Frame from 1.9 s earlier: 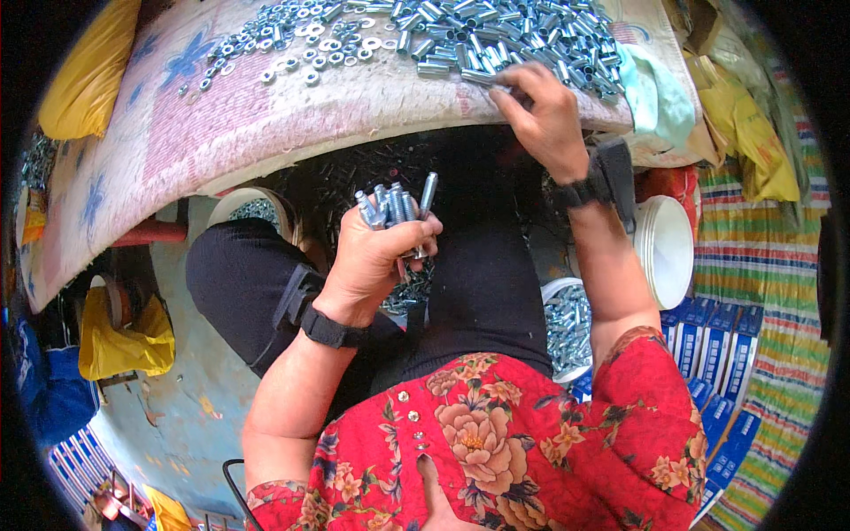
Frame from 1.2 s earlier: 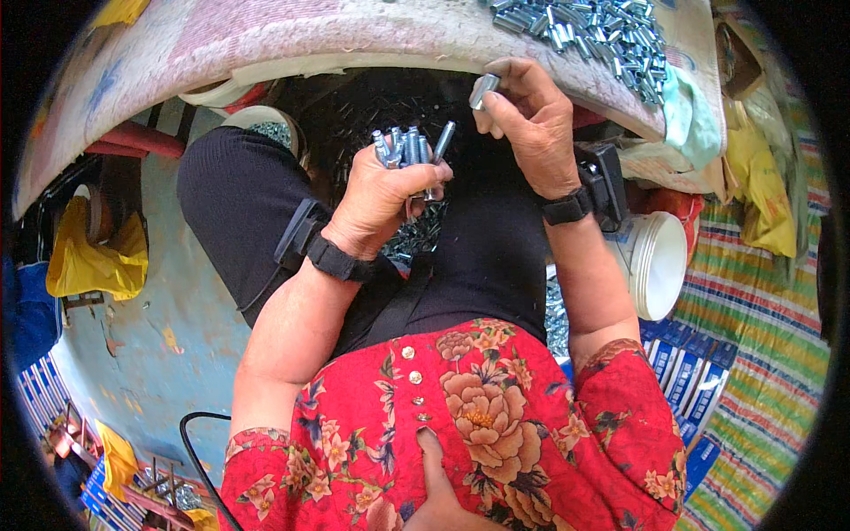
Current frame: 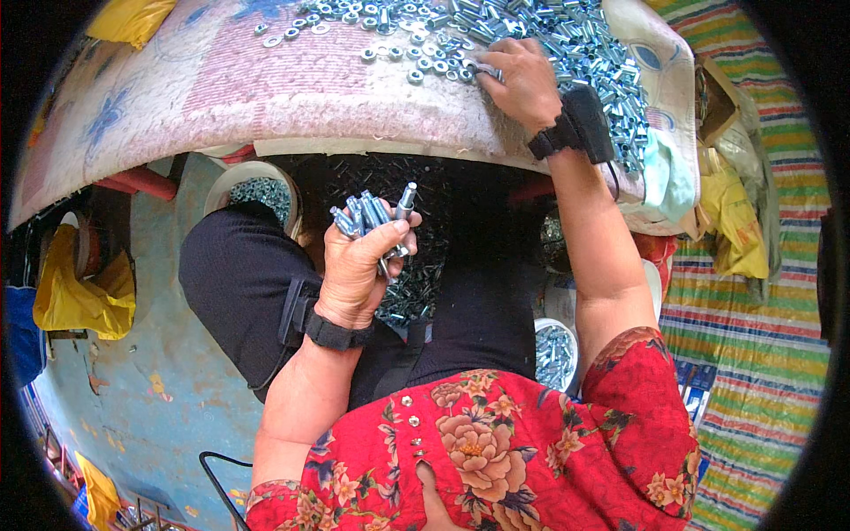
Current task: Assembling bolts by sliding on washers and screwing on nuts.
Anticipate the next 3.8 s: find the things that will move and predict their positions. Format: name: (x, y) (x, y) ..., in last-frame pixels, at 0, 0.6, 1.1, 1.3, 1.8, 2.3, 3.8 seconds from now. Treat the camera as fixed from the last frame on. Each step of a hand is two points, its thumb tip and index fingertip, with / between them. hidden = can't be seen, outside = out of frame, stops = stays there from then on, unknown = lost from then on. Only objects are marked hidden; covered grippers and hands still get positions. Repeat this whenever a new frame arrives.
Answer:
right hand: (482, 69)/(482, 56) (473, 70)/(475, 66) (457, 77)/(459, 74) (467, 76)/(468, 77) (459, 73)/(464, 71) (449, 64)/(456, 62) (415, 166)/(417, 160)

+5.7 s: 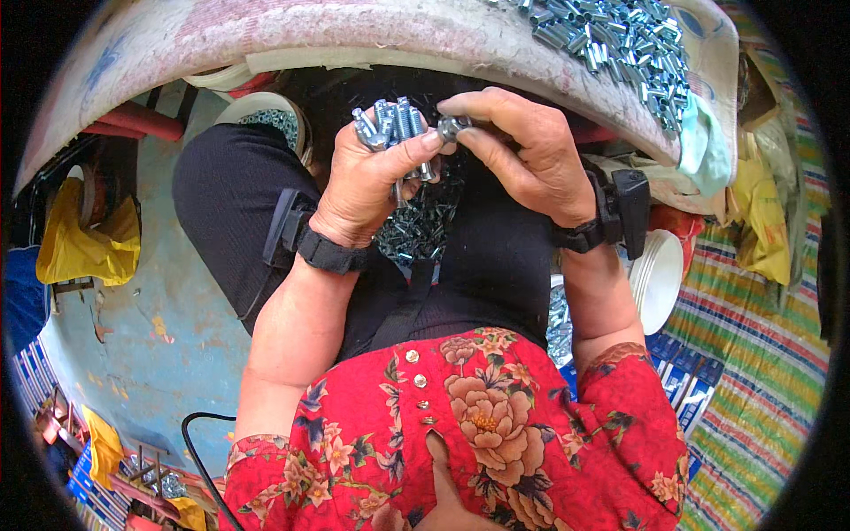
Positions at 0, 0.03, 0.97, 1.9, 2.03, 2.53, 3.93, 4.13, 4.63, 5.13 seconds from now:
bunch of steel bolts: (392, 126) (394, 125) (406, 132) (393, 135) (399, 139) (411, 141) (409, 145) (408, 143) (405, 148) (386, 133)
steel bolt: (446, 130) (448, 129) (458, 149) (450, 150) (453, 154) (456, 158) (455, 164) (450, 161) hidden hidden
steel sleeve: (441, 134) (443, 133) (452, 152) (443, 151) (445, 155) (451, 158) (450, 164) (446, 161) hidden hidden
flat steel washer: (448, 129) (448, 129) (461, 148) (452, 149) (454, 153) (461, 158) (460, 164) (455, 161) hidden hidden
steel hex nut: (460, 126) (460, 125) (473, 144) (464, 146) (466, 151) (469, 158) (469, 163) (462, 161) hidden hidden
left hand: (437, 132)/(432, 132) (440, 133)/(432, 131) (450, 150)/(438, 154) (440, 152)/(422, 153) (445, 153)/(426, 156) (447, 154)/(428, 150) (447, 168)/(431, 165) (445, 166)/(432, 160) (443, 175)/(425, 164) (428, 148)/(424, 139)
right hand: (461, 133)/(458, 105) (457, 134)/(458, 112) (473, 165)/(470, 139) (460, 165)/(476, 145) (464, 168)/(474, 147) (459, 152)/(465, 150) (465, 173)/(472, 158) (456, 169)/(466, 157) (431, 155)/(438, 153) (521, 67)/(532, 56)

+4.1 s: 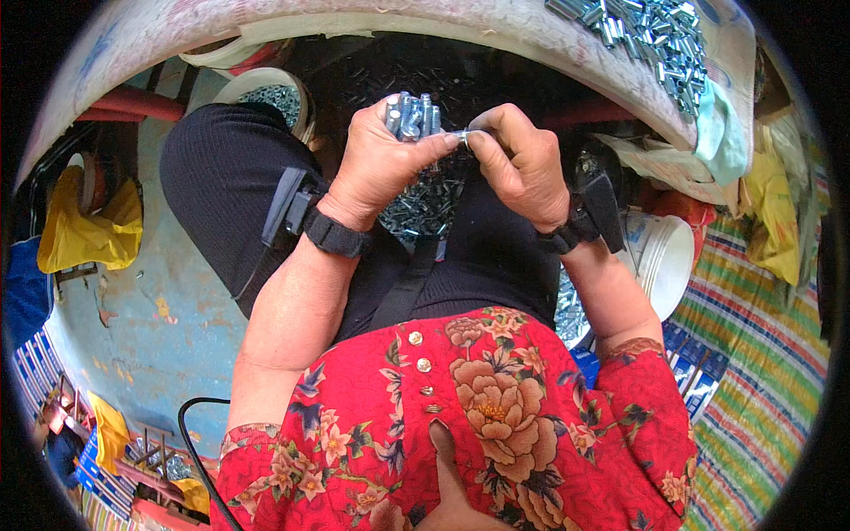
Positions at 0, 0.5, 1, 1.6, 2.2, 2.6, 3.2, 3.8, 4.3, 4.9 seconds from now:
bunch of steel bolts: (413, 118) (410, 124) (389, 107) (377, 103) (375, 96) (365, 87) (368, 81) (338, 78) (342, 84) (356, 88)
steel bolt: hidden hidden (462, 110) (453, 98) (443, 94) (447, 85) (415, 53) (384, 54) (390, 62) (404, 73)
steel sleeve: hidden hidden hidden (563, 28) (470, 77) (463, 78) (415, 58) (385, 59) (390, 68) (405, 78)
left hand: (453, 143)/(438, 136) (451, 153)/(431, 141) (434, 123)/(431, 115) (418, 109)/(418, 102) (417, 104)/(420, 93) (421, 93)/(414, 77) (428, 98)/(419, 78) (386, 74)/(386, 69) (393, 84)/(388, 75) (402, 95)/(400, 84)
right hand: (465, 147)/(476, 134) (437, 132)/(445, 129) (535, 41)/(547, 30) (563, 27)/(561, 17) (487, 87)/(481, 63) (479, 86)/(473, 61) (409, 59)/(429, 54) outside outside outside

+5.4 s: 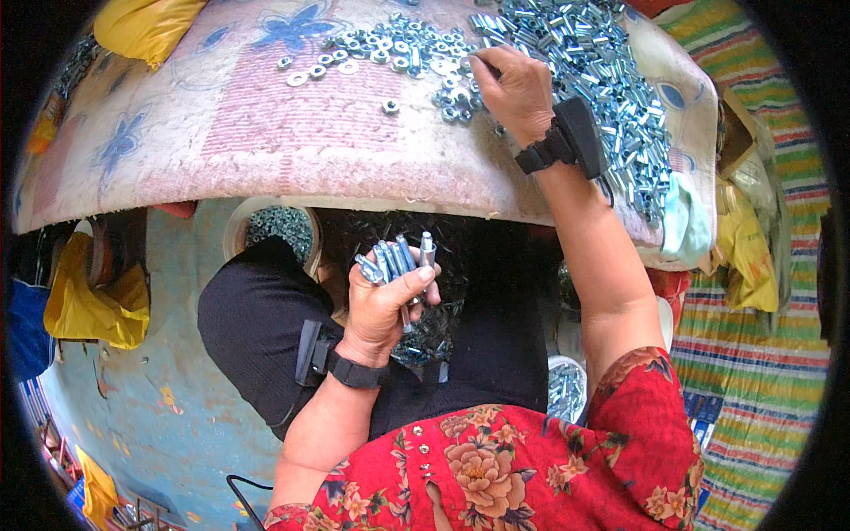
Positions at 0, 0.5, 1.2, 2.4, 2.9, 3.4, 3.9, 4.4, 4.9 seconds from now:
bunch of steel bolts: (388, 262) (390, 264) (387, 266) (381, 266) (385, 264) (383, 262) (378, 250) (402, 255) (410, 253)
steel bolt: (428, 251) (430, 254) (426, 254) (422, 253) (425, 252) (422, 249) (417, 234) (441, 246) (450, 251)
steel sleeve: (428, 256) (429, 258) (426, 260) (422, 259) (424, 257) (421, 253) (417, 239) (441, 249) (449, 254)
flat steel washer: hidden hidden hidden hidden hidden hidden (412, 165) (440, 235) (451, 241)
left hand: (428, 270)/(424, 261) (430, 275)/(430, 270) (428, 275)/(424, 264) (421, 270)/(420, 267) (425, 271)/(425, 268) (422, 269)/(423, 264) (421, 253)/(415, 248) (443, 265)/(443, 257) (452, 270)/(445, 255)
right hand: (473, 60)/(478, 57) (409, 26)/(417, 18) (480, 104)/(466, 80) (420, 72)/(422, 65) (412, 94)/(419, 90) (411, 94)/(418, 87) (414, 153)/(421, 153) (447, 238)/(447, 226) (462, 245)/(454, 224)

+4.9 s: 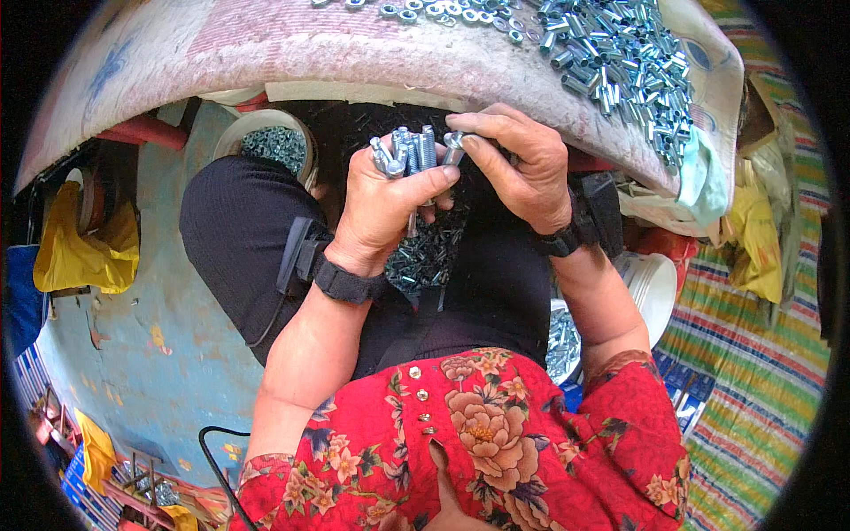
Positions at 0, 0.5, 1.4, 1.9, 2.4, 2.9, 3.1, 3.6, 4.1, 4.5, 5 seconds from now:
bunch of steel bolts: (406, 153) (387, 159) (361, 155) (356, 148) (366, 148) (384, 162) (392, 167) (372, 144) (389, 158) (404, 164) (432, 205)
steel bolt: (453, 153) (445, 160) (431, 144) (429, 136) (442, 143) (463, 167) (470, 175) (445, 131) (461, 160) (475, 200) hidden
steel sleeve: (452, 157) (443, 161) (425, 148) (424, 140) (436, 146) (455, 172) (464, 179) (440, 139) (456, 167) (473, 208) hidden
flat steel washer: (454, 141) (455, 152) (442, 137) (437, 130) (450, 136) (471, 162) (480, 172) (447, 125) (466, 154) (477, 191) hidden
steel hex nut: hidden hidden hidden (483, 22) (467, 124) (489, 154) (498, 163) (452, 116) (471, 148) (481, 185) hidden
left hand: (454, 173)/(447, 159) (438, 173)/(432, 158) (418, 163)/(405, 147) (412, 158)/(401, 140) (423, 160)/(409, 140) (440, 187)/(425, 159) (446, 198)/(433, 166) (431, 156)/(416, 137) (446, 179)/(433, 159) (454, 191)/(445, 173) (470, 235)/(467, 217)
right hand: (467, 147)/(459, 121) (458, 145)/(472, 139) (461, 115)/(458, 107) (479, 21)/(486, 11) (480, 138)/(471, 113) (502, 115)/(495, 124) (600, 89)/(533, 28) (561, 151)/(534, 113) (509, 177)/(490, 145) (481, 195)/(485, 175) (437, 259)/(444, 181)

